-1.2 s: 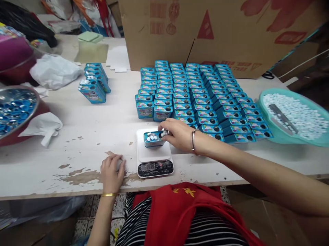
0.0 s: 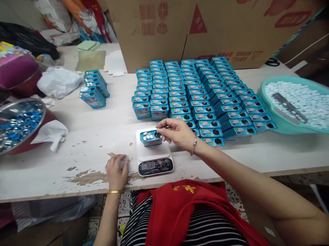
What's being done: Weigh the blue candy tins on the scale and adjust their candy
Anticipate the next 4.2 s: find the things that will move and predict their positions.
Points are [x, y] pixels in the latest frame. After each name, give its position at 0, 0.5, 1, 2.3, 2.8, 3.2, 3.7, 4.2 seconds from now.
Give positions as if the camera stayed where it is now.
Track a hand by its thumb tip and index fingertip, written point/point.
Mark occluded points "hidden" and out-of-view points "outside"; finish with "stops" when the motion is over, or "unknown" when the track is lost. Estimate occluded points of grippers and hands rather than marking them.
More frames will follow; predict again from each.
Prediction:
left hand: [127, 160]/[126, 156] [128, 159]/[126, 156] [128, 159]/[126, 156] [128, 159]/[126, 155] [128, 159]/[126, 155] [144, 154]/[136, 138] [156, 145]/[154, 128] [133, 144]/[135, 131]
right hand: [156, 130]/[158, 129] [173, 133]/[170, 135] [168, 147]/[158, 134] [162, 129]/[157, 131] [178, 150]/[180, 156] [180, 153]/[181, 159] [181, 152]/[181, 156] [182, 152]/[181, 156]

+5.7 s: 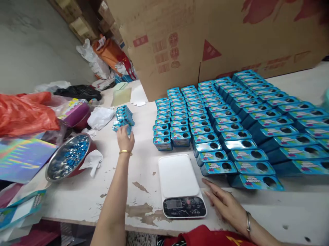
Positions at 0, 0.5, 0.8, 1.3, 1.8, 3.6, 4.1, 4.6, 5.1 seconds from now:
blue candy tin: [122, 128] [124, 137] [152, 173] stops
white digital scale: [180, 184] [160, 185] stops
handful of white candies: hidden hidden hidden hidden hidden hidden outside outside [154, 169]
left hand: [133, 133]/[130, 127] [124, 137]/[123, 137] [151, 177]/[146, 177] [125, 186]/[123, 183] [131, 198]/[131, 193] unknown
right hand: [205, 190]/[200, 182] [175, 180]/[168, 171] [179, 186]/[179, 185] [190, 206]/[193, 205] [153, 181]/[155, 181] outside outside outside [151, 174]/[151, 174]

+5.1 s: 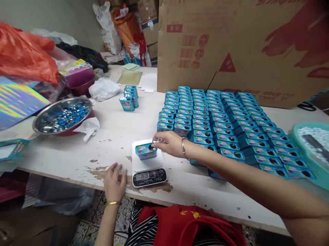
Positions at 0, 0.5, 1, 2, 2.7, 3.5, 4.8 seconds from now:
handful of white candies: [157, 141] [153, 145] [164, 141] [190, 178] [177, 171] [176, 173] [184, 183]
left hand: [125, 171]/[122, 165] [125, 170]/[122, 165] [126, 170]/[123, 165] [174, 191]/[175, 194] [158, 153]/[158, 145] [161, 150]/[162, 147] [175, 177]/[178, 169]
right hand: [153, 144]/[154, 145] [150, 150]/[149, 147] [159, 138]/[159, 139] [184, 170]/[183, 168] [177, 163]/[172, 161] [175, 164]/[170, 162] [180, 169]/[175, 170]

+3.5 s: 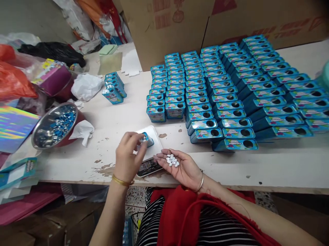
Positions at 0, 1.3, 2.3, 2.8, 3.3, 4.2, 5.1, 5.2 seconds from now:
blue candy tin: [145, 140] [145, 140] [160, 133] [175, 119] stops
blue candy tin: [113, 96] [113, 96] [113, 96] [113, 96] [109, 95] [138, 144] stops
handful of white candies: [172, 161] [183, 167] [181, 158] [183, 162] [182, 158] [189, 170] [168, 157] hidden
left hand: [148, 143]/[149, 139] [169, 167]/[170, 159] [162, 138]/[159, 128] [151, 106]/[143, 95] [112, 98]/[112, 96] [122, 142]/[117, 135] [129, 148]/[133, 142] [130, 147]/[134, 142]
right hand: [170, 152]/[164, 151] [177, 155]/[173, 156] [174, 149]/[171, 151] [176, 152]/[173, 155] [174, 149]/[174, 152] [183, 160]/[178, 161] [156, 153]/[159, 155] [146, 145]/[151, 148]

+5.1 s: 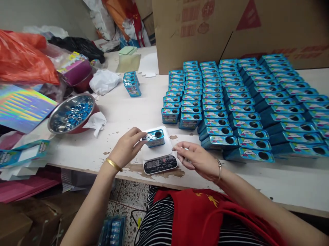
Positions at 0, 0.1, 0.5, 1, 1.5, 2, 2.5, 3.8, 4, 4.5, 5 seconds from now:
handful of white candies: [185, 154] hidden hidden hidden hidden [186, 147] hidden [187, 154] [186, 152] [184, 148] [181, 145]
left hand: [146, 141]/[149, 135] [147, 139]/[151, 135] [149, 138]/[152, 137] [156, 136]/[159, 134] [143, 140]/[146, 135] [136, 144]/[138, 138] [137, 144]/[139, 139] [139, 146]/[140, 138] [150, 148]/[150, 138] [151, 143]/[149, 134] [141, 143]/[139, 133]
right hand: [174, 147]/[175, 152] [166, 139]/[168, 144] [152, 133]/[154, 135] [154, 128]/[155, 133] [153, 133]/[154, 130] [178, 140]/[177, 142] [162, 133]/[162, 136] [182, 147]/[182, 147] [175, 136]/[174, 140] [157, 126]/[156, 129] [175, 135]/[173, 135]

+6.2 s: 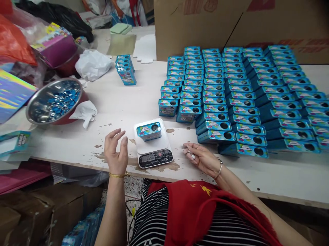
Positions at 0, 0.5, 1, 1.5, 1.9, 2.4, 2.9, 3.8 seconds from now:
blue candy tin: [149, 131] [149, 131] [159, 128] [187, 119] stops
blue candy tin: [127, 77] [127, 77] [127, 77] [127, 77] [123, 69] [155, 129] [149, 133] [149, 133]
handful of white candies: [191, 155] [187, 157] [190, 156] [188, 155] [187, 152] [189, 154] [194, 169] hidden
left hand: [126, 138]/[126, 132] [157, 143]/[156, 128] [163, 132]/[164, 119] [162, 95]/[159, 83] [127, 75]/[126, 74] [156, 129]/[152, 130] [130, 136]/[125, 127] [133, 146]/[134, 139]
right hand: [187, 146]/[185, 146] [184, 147]/[181, 149] [185, 143]/[180, 147] [183, 142]/[176, 149] [181, 140]/[176, 149] [187, 145]/[185, 146] [190, 162]/[189, 161] [155, 129]/[149, 128]

